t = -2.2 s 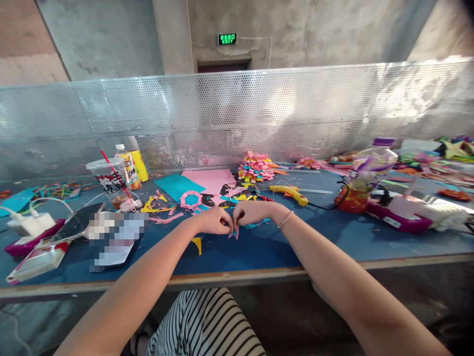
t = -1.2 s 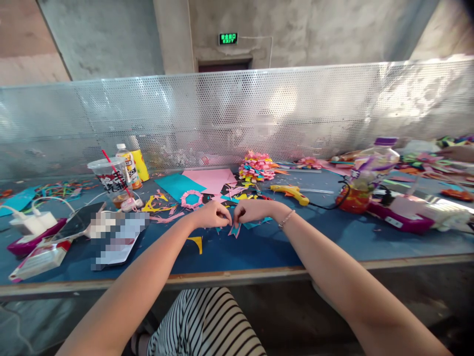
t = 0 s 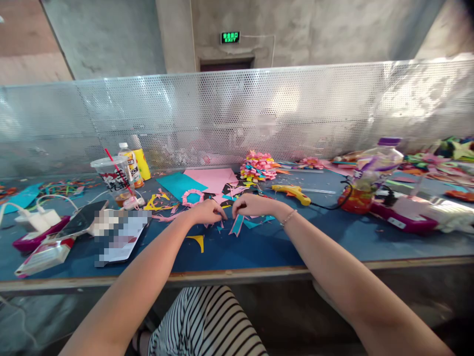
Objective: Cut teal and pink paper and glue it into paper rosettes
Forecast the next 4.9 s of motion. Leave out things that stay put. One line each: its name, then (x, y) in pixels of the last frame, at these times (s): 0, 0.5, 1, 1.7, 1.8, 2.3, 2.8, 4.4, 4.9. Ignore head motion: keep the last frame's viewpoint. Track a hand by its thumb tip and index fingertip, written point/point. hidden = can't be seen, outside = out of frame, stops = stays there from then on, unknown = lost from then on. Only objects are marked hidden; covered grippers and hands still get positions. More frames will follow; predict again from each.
pink and teal paper ribbon tail: (238, 223) (238, 222) (238, 222) (239, 222) (238, 222) (238, 222) (238, 221) (214, 201) (216, 207)
yellow hot glue gun: (293, 191) (293, 191) (293, 191) (293, 191) (293, 191) (293, 191) (293, 191) hidden (244, 172)
left hand: (217, 217)/(227, 219) (217, 214)/(228, 216) (217, 216)/(227, 218) (211, 196)/(210, 198) (217, 201)/(215, 203) (207, 194)/(210, 196) (195, 198)/(192, 193) (216, 188)/(211, 190) (220, 195)/(214, 197)
right hand: (240, 213)/(234, 220) (239, 207)/(231, 213) (241, 207)/(233, 213) (244, 209)/(244, 210) stops

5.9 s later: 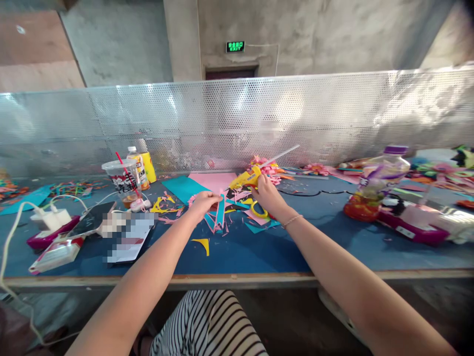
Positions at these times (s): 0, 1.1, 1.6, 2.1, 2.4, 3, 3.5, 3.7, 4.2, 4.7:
pink and teal paper rosette: (193, 201) (193, 201) (193, 201) (201, 203) (203, 194) (186, 177) (187, 175) (192, 174) (204, 175) (202, 173)
pink and teal paper ribbon tail: (221, 212) (217, 204) (217, 196) (228, 196) (229, 189) (212, 214) (215, 211) (218, 205) (218, 199) (218, 199)
yellow hot glue gun: (247, 178) hidden (298, 199) stops
left hand: (226, 198)/(220, 201) (217, 192)/(213, 192) (214, 187)/(211, 188) (201, 203)/(193, 195) (203, 193)/(194, 185) (186, 176)/(181, 180) (187, 179)/(177, 177) (192, 180)/(181, 176) (202, 181)/(190, 176) (200, 179)/(189, 177)

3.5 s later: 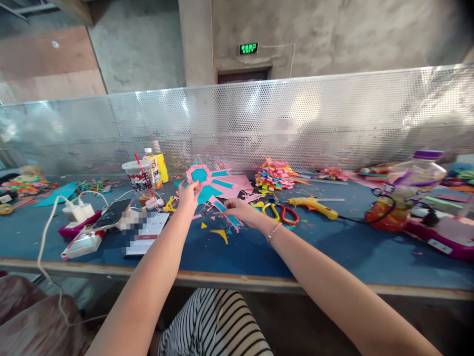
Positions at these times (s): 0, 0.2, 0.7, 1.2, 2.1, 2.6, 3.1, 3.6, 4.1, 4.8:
pink and teal paper rosette: (199, 176) (204, 175) (216, 177) (214, 175) (217, 176) (217, 176) (227, 173) (229, 176) (224, 178) (222, 181)
pink and teal paper ribbon tail: (226, 213) (229, 207) (229, 201) (229, 201) (232, 202) (224, 200) (218, 204) (219, 203) (219, 195) (226, 209)
curved yellow paper scrap: (221, 233) (221, 233) (221, 233) (221, 233) (221, 233) (221, 233) (235, 219) (262, 236) stops
left hand: (198, 181)/(189, 178) (204, 181)/(193, 177) (214, 182)/(202, 177) (212, 181)/(201, 178) (215, 182)/(203, 176) (219, 183)/(205, 174) (222, 180)/(217, 178) (223, 186)/(222, 183) stops
right hand: (223, 214)/(225, 210) (224, 207)/(228, 205) (223, 198)/(229, 198) (224, 197)/(225, 190) (228, 196)/(228, 189) (226, 196)/(226, 191) (222, 203)/(218, 184) (226, 202)/(222, 180) (228, 201)/(221, 183) (225, 196)/(227, 186)

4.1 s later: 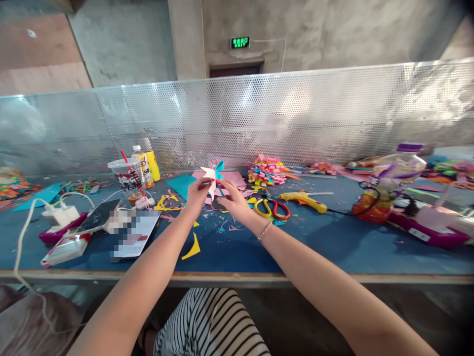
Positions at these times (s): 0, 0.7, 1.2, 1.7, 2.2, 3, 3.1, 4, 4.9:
pink and teal paper rosette: (216, 175) (213, 178) (219, 179) (197, 174) (194, 169) (233, 175) (232, 175) (230, 175) (225, 177)
pink and teal paper ribbon tail: (211, 193) (218, 207) (231, 201) (206, 196) (199, 191) (216, 199) (215, 200) (225, 206) (216, 205)
left hand: (214, 183)/(214, 181) (215, 184)/(214, 180) (215, 183)/(204, 180) (196, 179)/(186, 175) (190, 172)/(182, 170) (222, 187)/(219, 183) (223, 190)/(221, 185) (229, 194)/(225, 191) (224, 189)/(222, 188)
right hand: (220, 198)/(213, 180) (217, 193)/(219, 183) (227, 187)/(227, 187) (248, 174)/(242, 175) (268, 194)/(259, 186) (232, 181)/(236, 180) (233, 181)/(235, 180) (232, 181)/(233, 177) (225, 189)/(230, 176)

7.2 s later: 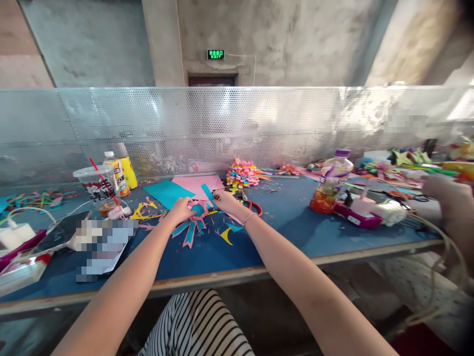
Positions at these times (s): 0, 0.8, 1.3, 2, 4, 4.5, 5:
teal paper strip: (209, 195) (199, 194) (197, 195) (197, 197) (197, 198) (196, 198) (194, 195)
left hand: (196, 212)/(194, 203) (201, 198)/(195, 202) (199, 195)/(193, 200) (190, 189)/(188, 193) (198, 203)/(195, 205) (197, 203)/(195, 206) (197, 200)/(194, 199)
right hand: (215, 201)/(215, 202) (205, 204)/(206, 206) (209, 202)/(210, 205) (210, 205)/(211, 208) unknown

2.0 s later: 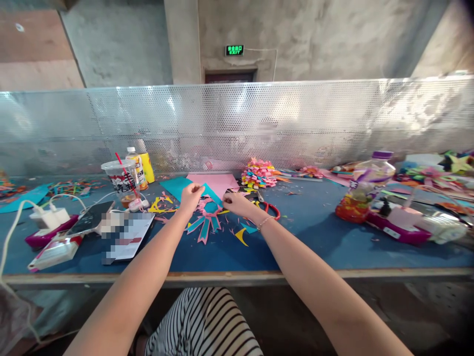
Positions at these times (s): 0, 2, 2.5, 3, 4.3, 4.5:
teal paper strip: (213, 195) (212, 196) (211, 197) (209, 193) (221, 200) (221, 201)
left hand: (206, 187)/(203, 191) (213, 201)/(210, 203) (212, 201)/(209, 204) (212, 198)/(209, 197) (215, 200)/(217, 194) (214, 198)/(217, 195)

